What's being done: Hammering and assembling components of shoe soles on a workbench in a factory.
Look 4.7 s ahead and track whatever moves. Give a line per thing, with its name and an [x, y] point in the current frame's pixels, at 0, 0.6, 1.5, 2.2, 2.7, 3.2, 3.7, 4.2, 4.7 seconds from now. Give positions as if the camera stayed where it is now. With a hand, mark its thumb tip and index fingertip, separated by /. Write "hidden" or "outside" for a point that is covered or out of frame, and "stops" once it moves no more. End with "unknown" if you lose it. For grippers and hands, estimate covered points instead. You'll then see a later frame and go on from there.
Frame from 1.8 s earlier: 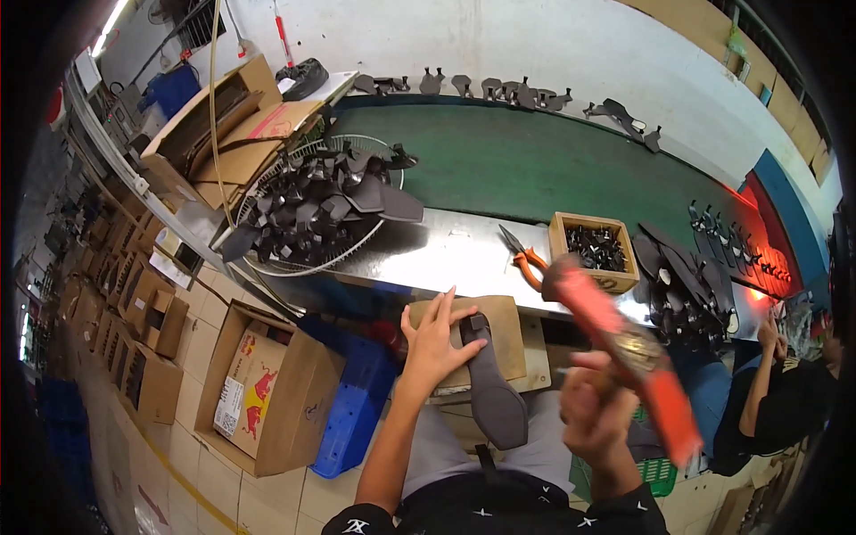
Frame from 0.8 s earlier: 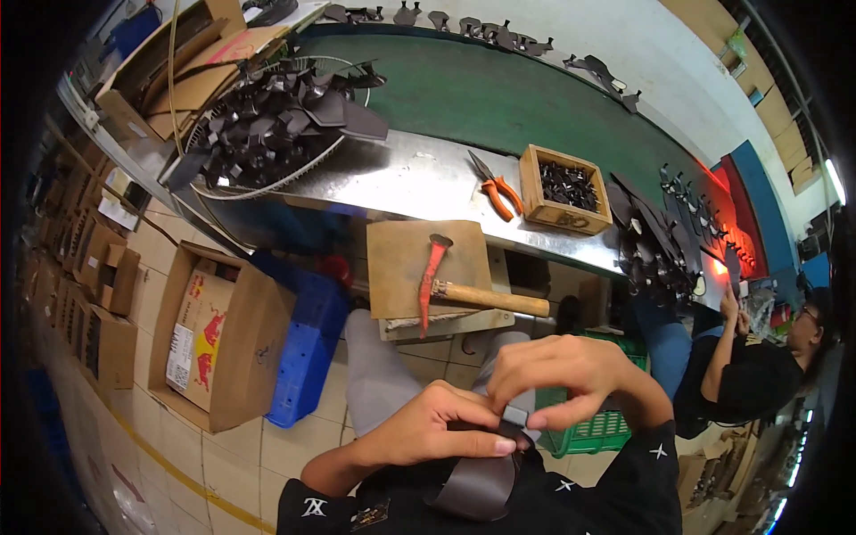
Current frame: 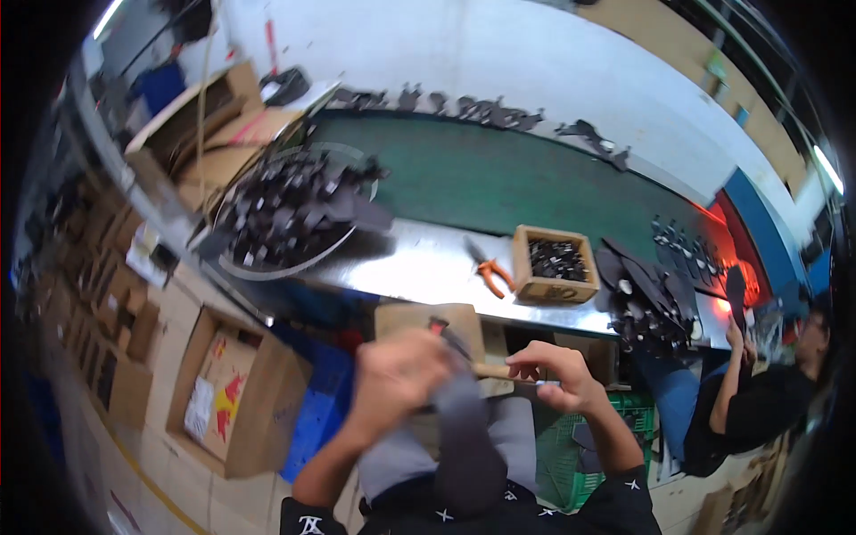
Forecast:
red-headed hammer with wooden handle: [481, 369] [481, 369] [481, 369] [594, 454] [585, 426] [593, 399] [575, 358] [548, 382] [572, 404]
dark high-heeled shoe sole: [463, 435] [306, 207] hidden hidden hidden hidden hidden hidden hidden
dark high-heeled shoe sole: hidden [675, 296] [465, 361] [432, 381] [428, 362] stops
small black heel tip: hidden hidden hidden hidden hidden hidden hidden [473, 419] [503, 436]
left hand: [441, 359]/[437, 358] [304, 184]/[297, 176] [472, 338]/[472, 295] [444, 310]/[435, 277] [537, 261]/[533, 255] [528, 238]/[527, 231] [511, 375]/[516, 363] [464, 429]/[455, 404] [487, 436]/[469, 376]
right hand: [532, 388]/[513, 365] [678, 285]/[682, 281] [536, 377]/[482, 340] [567, 452]/[565, 452] [564, 427]/[555, 430] [567, 403]/[560, 399] [529, 372]/[525, 360] [486, 417]/[484, 400] [509, 429]/[507, 420]

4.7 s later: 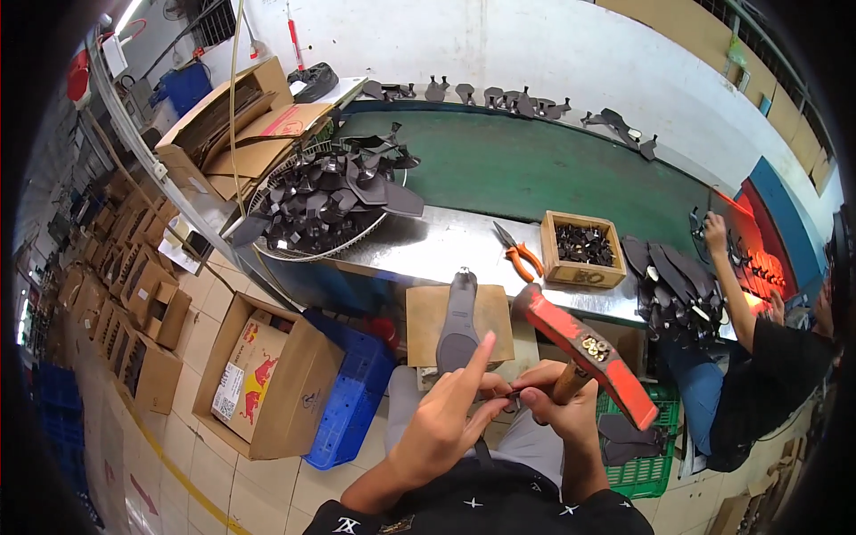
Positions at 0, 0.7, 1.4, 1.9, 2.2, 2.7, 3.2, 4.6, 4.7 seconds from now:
red-headed hammer with wooden handle: [578, 370] [505, 277] [493, 283] [497, 317] [498, 335] [544, 307] [481, 350] stops
dark high-heeled shoe sole: [459, 325] [480, 370] [481, 376] [481, 376] [483, 374] [483, 387] [481, 469] [553, 423] [536, 402]
small black heel tip: [514, 397] [473, 300] [469, 310] hidden hidden hidden [500, 419] [573, 387] hidden
left hand: [499, 397]/[483, 333] [474, 312]/[467, 298] [471, 321]/[469, 305] [468, 330]/[458, 297] [472, 343]/[427, 280] [474, 347]/[473, 325] [492, 433]/[504, 442] [566, 394]/[567, 417] [544, 355]/[537, 359]
right hand: [520, 392]/[519, 385] [483, 301]/[484, 295] [497, 310]/[495, 300] [509, 351]/[507, 328] [503, 361]/[506, 341] [540, 340]/[540, 320] [510, 413]/[489, 400] [597, 374]/[555, 381] [609, 359]/[574, 340]

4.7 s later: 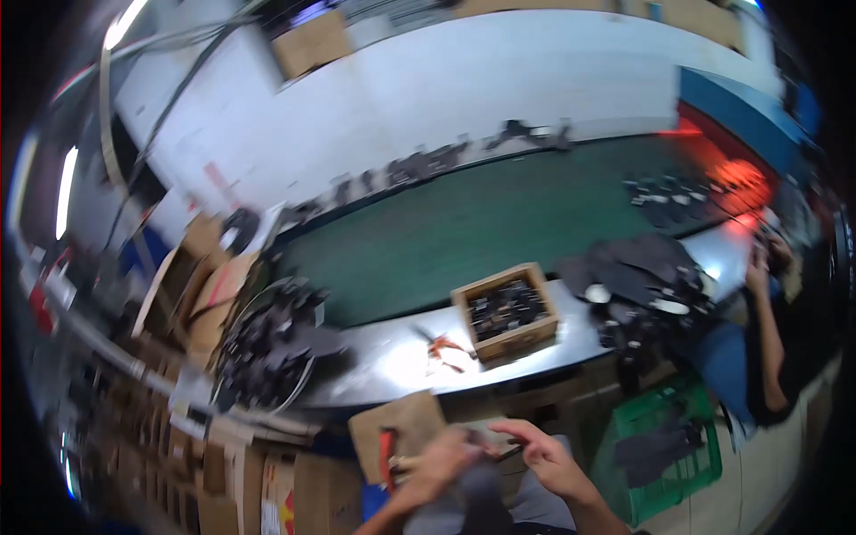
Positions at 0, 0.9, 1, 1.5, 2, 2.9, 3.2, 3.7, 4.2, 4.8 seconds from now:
red-headed hammer with wooden handle: [401, 463] [401, 463] [401, 463] [460, 454] [590, 487] [526, 420] [443, 424] [396, 409] [402, 409] [393, 415]
dark high-heeled shoe sole: hidden [616, 276] [508, 353] [347, 479] [400, 476] [400, 476] [400, 476] [431, 477] stops
small black heel tip: hidden hidden hidden hidden hidden [468, 443] [405, 452] hidden hidden hidden
left hand: [474, 452]/[479, 450] [355, 383]/[339, 343] [458, 431]/[396, 369] [347, 462]/[322, 443] [459, 353]/[465, 331] [454, 448]/[458, 435] [399, 451]/[397, 441] [399, 429]/[381, 405] [399, 430]/[389, 411] [400, 431]/[389, 410]
right hand: [528, 448]/[498, 429] [589, 230]/[597, 231] [486, 337]/[485, 328] [507, 470]/[489, 437] [563, 501]/[564, 495] [478, 449]/[480, 427] [412, 457]/[417, 446] [402, 426]/[403, 417] stops

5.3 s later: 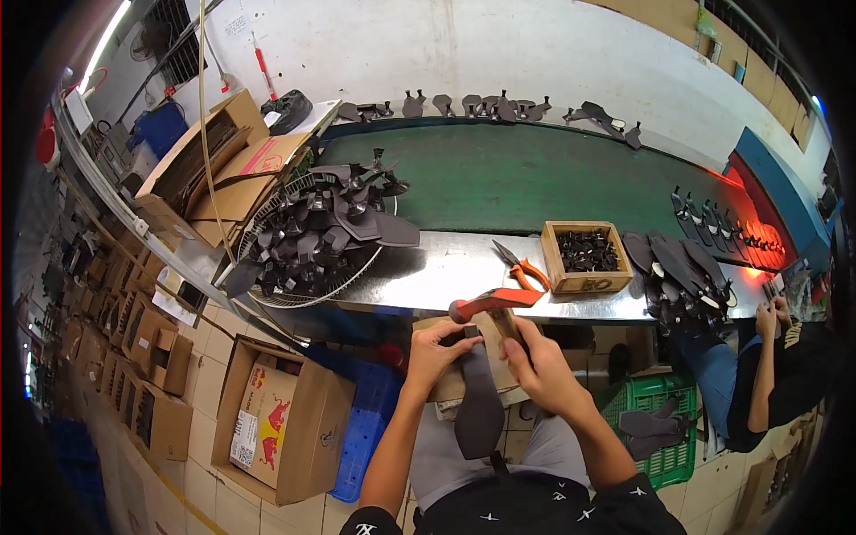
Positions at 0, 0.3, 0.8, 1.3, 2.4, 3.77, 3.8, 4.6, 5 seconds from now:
red-headed hammer with wooden handle: [502, 318] [495, 342] [526, 352] [512, 345] [525, 374] [535, 392] [549, 395] [624, 434] [673, 351]
dark high-heeled shoe sole: [477, 401] [481, 404] [479, 402] [495, 475] [494, 403] hidden hidden hidden hidden
small black heel tip: [471, 332] [475, 348] [483, 379] [493, 416] hidden hidden hidden hidden hidden
left hand: [474, 340]/[471, 326] [474, 344]/[469, 329] [474, 354]/[445, 306] [499, 434]/[490, 433] [449, 339]/[452, 335] [464, 346]/[446, 323] [465, 340]/[445, 317] [561, 249]/[559, 247] [598, 324]/[614, 324]
right hand: [506, 347]/[501, 324] [505, 370]/[505, 336] [522, 381]/[532, 330] [526, 365]/[517, 333] [591, 397]/[570, 380] [550, 417]/[560, 399] [560, 422]/[572, 409] [613, 437]/[614, 438] [643, 362]/[637, 343]

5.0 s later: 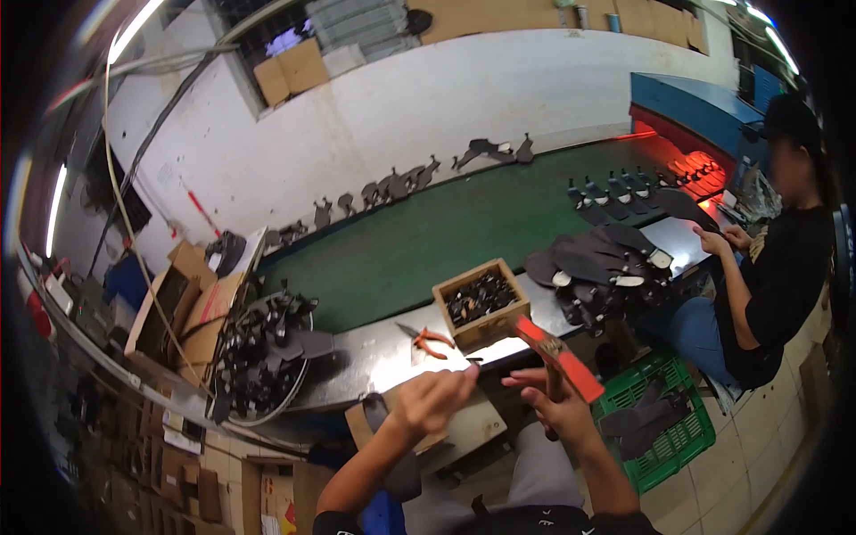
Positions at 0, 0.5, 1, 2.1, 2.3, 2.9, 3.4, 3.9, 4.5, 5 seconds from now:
red-headed hammer with wooden handle: [555, 370] [426, 380] [385, 395] [438, 407] [402, 419] [407, 423] [416, 435] stops
dark high-heeled shoe sole: [395, 455] [399, 450] [434, 461] [434, 465] [434, 463] [450, 526] outside outside hidden hidden
small black heel tip: [475, 364] [407, 404] hidden [399, 412] [395, 414] [408, 482] [428, 533] hidden hidden hidden
left hand: [462, 375]/[470, 372] [363, 397]/[349, 390] [398, 418]/[391, 406] [413, 430]/[360, 396] [408, 429]/[354, 398] [414, 498]/[418, 486] outside outside [218, 393]/[220, 398] [211, 376]/[191, 371]
right hand: [523, 393]/[517, 375] [413, 413]/[414, 404] [396, 410]/[392, 402] [425, 443]/[411, 413] [418, 441]/[404, 417] [434, 436]/[411, 412] outside/[411, 527] outside [560, 366]/[557, 363] [588, 240]/[596, 239]

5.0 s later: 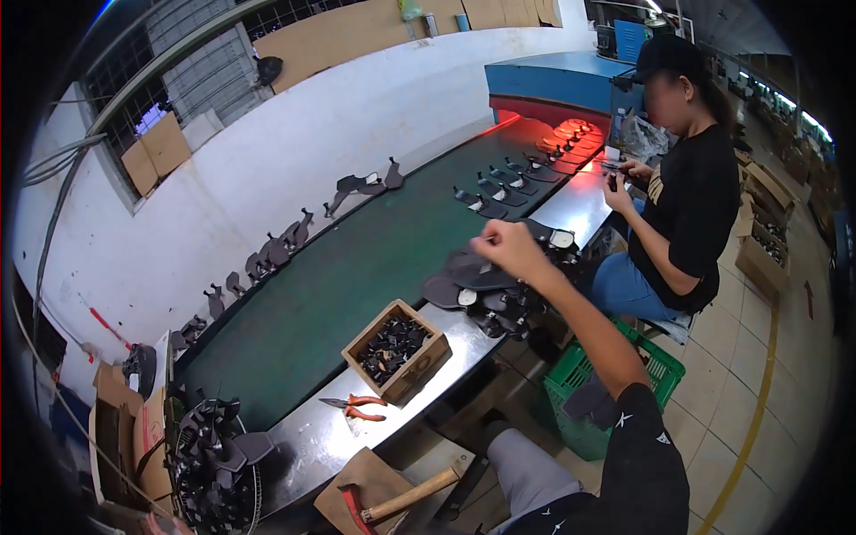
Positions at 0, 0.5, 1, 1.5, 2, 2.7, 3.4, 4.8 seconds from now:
red-headed hammer with wooden handle: [388, 507] [388, 507] [514, 460] [537, 435] [453, 399] [332, 469] [342, 487] [359, 470]
dark high-heeled shoe sole: [479, 270] outside [370, 513] [360, 501] [360, 501] [403, 515] [405, 523] outside
small black heel tip: hidden hidden hidden hidden [393, 438] hidden hidden [378, 519]
left hand: [173, 514]/[155, 515] outside [332, 478]/[305, 470] [359, 365]/[356, 362] [390, 447]/[382, 445] [350, 486]/[339, 478] [360, 490]/[345, 481] [384, 526]/[378, 520]
right hand: [473, 249]/[482, 245] outside/[335, 510] [527, 476]/[533, 468] [516, 454]/[517, 455] [428, 446]/[419, 431] [349, 483]/[345, 474] [363, 484]/[347, 480] [380, 483]/[360, 466]

